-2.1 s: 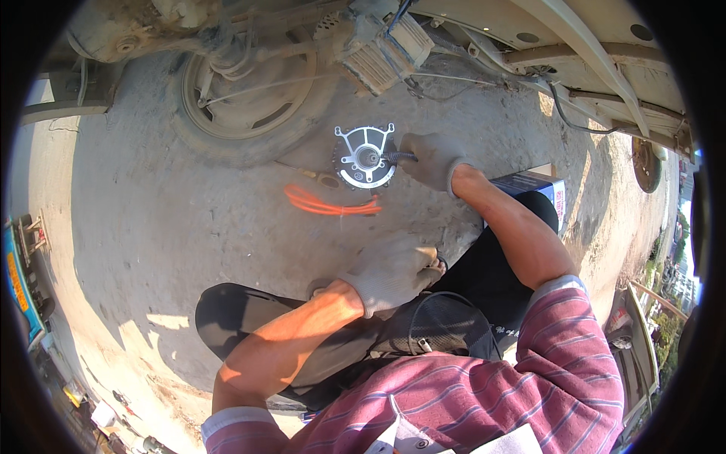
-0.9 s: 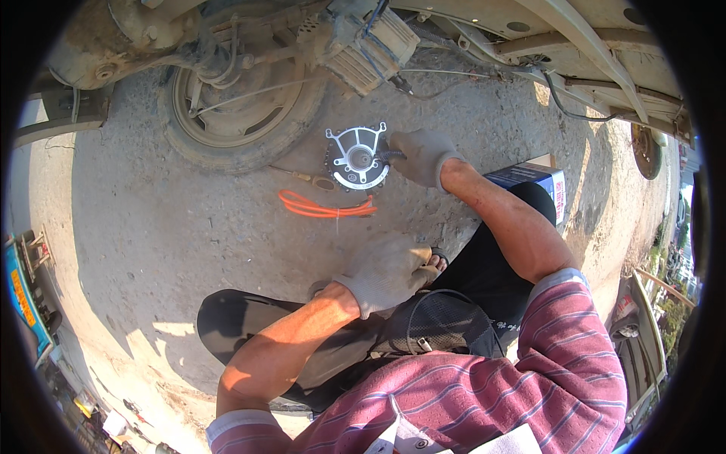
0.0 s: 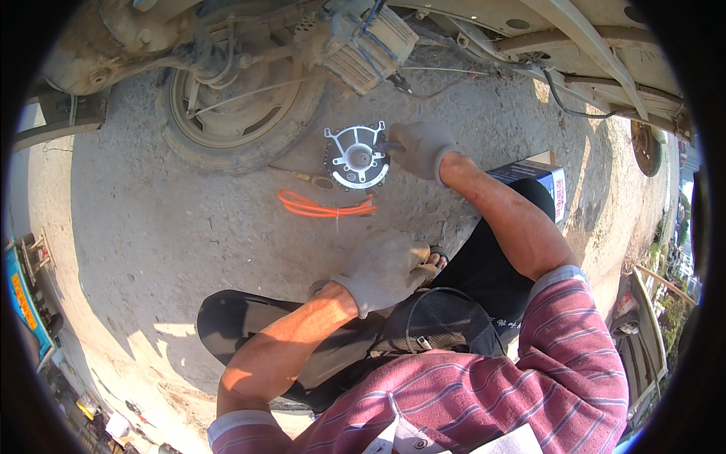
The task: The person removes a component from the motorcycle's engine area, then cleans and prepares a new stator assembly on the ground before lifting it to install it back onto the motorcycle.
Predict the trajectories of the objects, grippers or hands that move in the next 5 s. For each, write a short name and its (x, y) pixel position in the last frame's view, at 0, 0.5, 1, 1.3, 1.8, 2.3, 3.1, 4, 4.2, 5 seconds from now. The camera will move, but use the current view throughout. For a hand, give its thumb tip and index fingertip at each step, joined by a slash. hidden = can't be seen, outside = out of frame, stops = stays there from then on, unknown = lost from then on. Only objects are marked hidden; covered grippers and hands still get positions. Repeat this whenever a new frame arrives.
dark blue sealant tube: (394, 146) (391, 144) (393, 138) (395, 136) (396, 132) (397, 130) (395, 131) (387, 126) (385, 126) (379, 125)
right hand: (393, 152)/(392, 140) (393, 150)/(394, 139) (394, 143)/(395, 136) (394, 142)/(399, 135) (395, 137)/(400, 132) (395, 134)/(402, 129) (394, 136)/(401, 130) (385, 131)/(393, 126) (383, 132)/(391, 126) (376, 130)/(385, 125)

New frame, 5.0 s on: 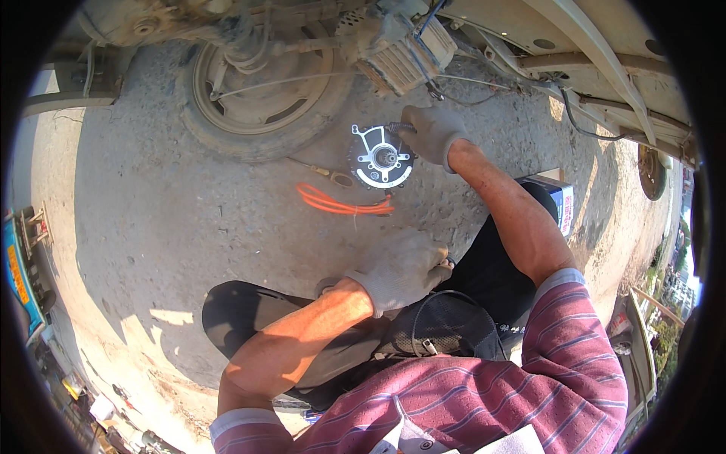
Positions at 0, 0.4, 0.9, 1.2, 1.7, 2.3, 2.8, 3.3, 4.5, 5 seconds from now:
dark blue sealant tube: (404, 127) (399, 127) (392, 127) (389, 128) (382, 129) (380, 135) (371, 129) (377, 149) (350, 188) (314, 181)
left hand: (445, 275)/(429, 268) (443, 275)/(428, 269) (442, 276)/(424, 270) (442, 275)/(423, 269) (439, 273)/(422, 266) (433, 261)/(419, 250) (389, 200)/(380, 194) (368, 169)/(363, 158) (332, 178)/(317, 163) (311, 161)/(312, 154)
right hand: (401, 132)/(410, 128) (397, 130)/(405, 125) (391, 132)/(398, 125) (391, 134)/(395, 126) (383, 136)/(389, 129) (376, 143)/(383, 133) (365, 141)/(370, 136) (376, 129)/(352, 149) (359, 162)/(336, 180) (349, 215)/(334, 223)

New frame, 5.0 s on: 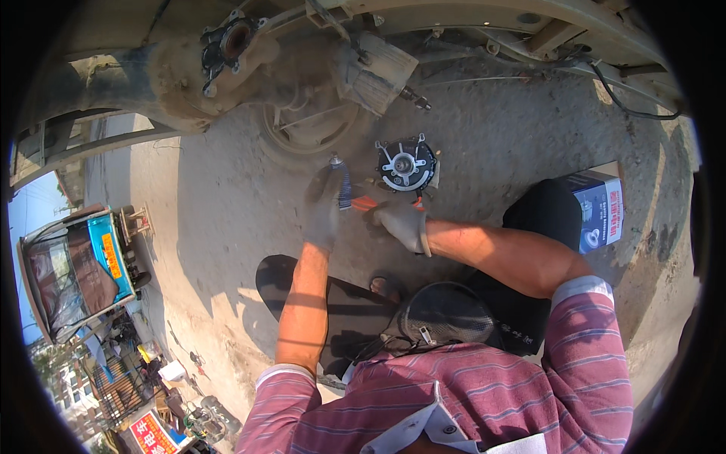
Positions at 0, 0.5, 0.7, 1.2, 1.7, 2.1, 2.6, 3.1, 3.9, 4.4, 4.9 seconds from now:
dark blue sealant tube: (344, 187) hidden hidden hidden (357, 179) (357, 179) (359, 182) (362, 184) (363, 185) (368, 186) (371, 187)
left hand: (337, 173)/(344, 168) (371, 161)/(363, 157) (372, 159)/(362, 157) (375, 157)/(375, 163) (368, 154)/(373, 168) (367, 156)/(372, 168) (372, 158)/(374, 169) (375, 161)/(377, 175) (371, 163)/(375, 169) (377, 165)/(378, 176) (378, 175)/(379, 179)
right hand: (371, 213)/(360, 220) (372, 266)/(356, 272) (367, 267)/(354, 270) (370, 271)/(356, 272) (369, 263)/(356, 267) (367, 264)/(355, 265) (371, 264)/(359, 264) (369, 263)/(358, 263) (369, 267)/(357, 263) (369, 266)/(358, 264) (372, 259)/(362, 262)

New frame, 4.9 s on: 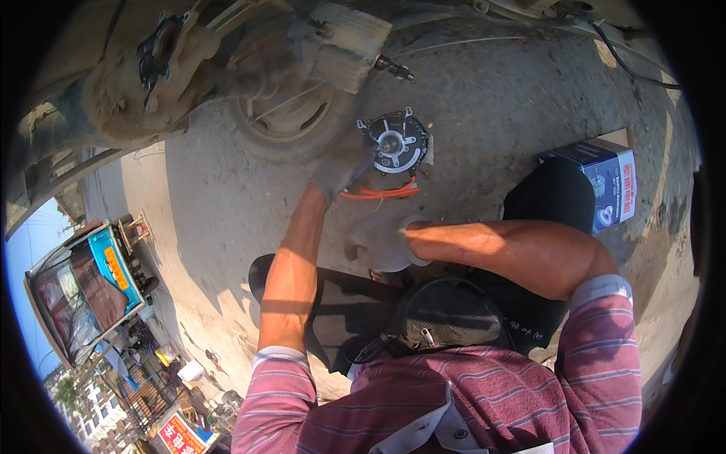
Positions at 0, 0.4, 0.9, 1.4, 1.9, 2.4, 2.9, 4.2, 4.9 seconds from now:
left hand: (366, 156)/(368, 160) (374, 151)/(371, 162) (369, 145)/(369, 157) (366, 142)/(366, 141) (363, 144)/(365, 145) (362, 142)/(364, 148) (369, 149)/(363, 151) (372, 154)/(363, 154) (378, 159)/(371, 156)
right hand: (365, 252)/(355, 255) (368, 248)/(355, 249) (370, 242)/(357, 249) (368, 246)/(362, 249) (369, 248)/(363, 252) (370, 248)/(365, 253) stops

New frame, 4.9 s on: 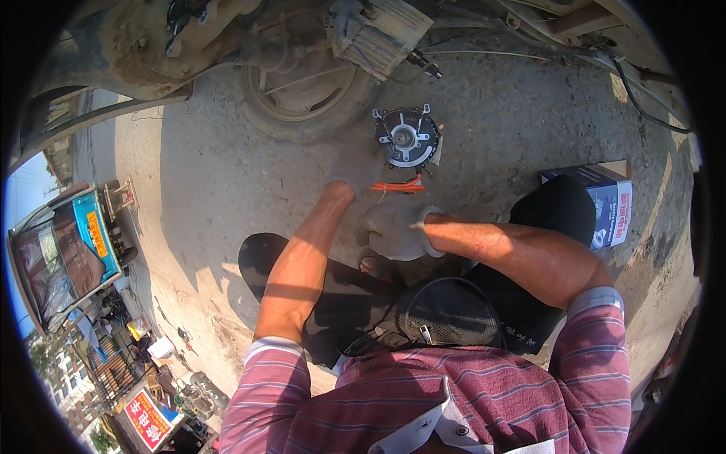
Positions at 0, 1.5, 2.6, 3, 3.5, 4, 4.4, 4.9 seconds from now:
dark blue sealant tube: hidden (391, 173) (402, 171) (399, 169) (387, 171) (380, 168) (361, 175) (365, 184)
left hand: (387, 152)/(378, 148) (393, 157)/(387, 174) (404, 154)/(403, 169) (401, 158)/(396, 165) (390, 161)/(384, 166) (384, 151)/(380, 163) (363, 145)/(364, 151) (370, 161)/(369, 167)

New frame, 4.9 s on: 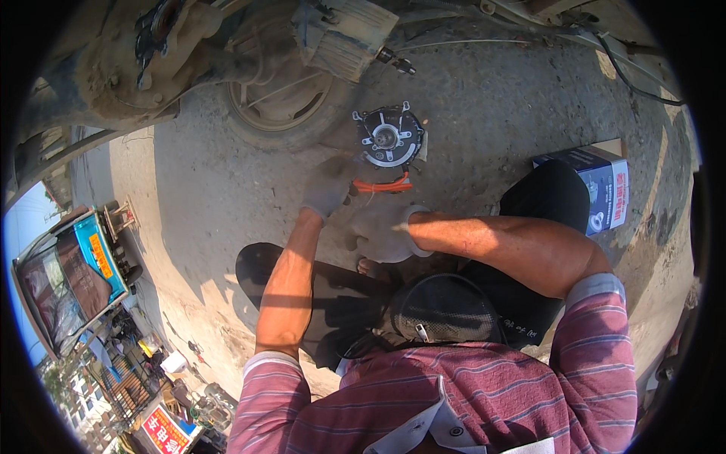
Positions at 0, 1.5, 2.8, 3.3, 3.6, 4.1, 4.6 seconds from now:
dark blue sealant tube: (353, 187) (359, 190) (373, 185) (378, 182) (366, 188) (355, 189) (367, 191)
left hand: (356, 164)/(355, 169) (362, 167)/(360, 175) (380, 172)/(374, 181) (381, 172)/(378, 178) (370, 171)/(369, 180) (356, 162)/(357, 172) (370, 172)/(367, 182)

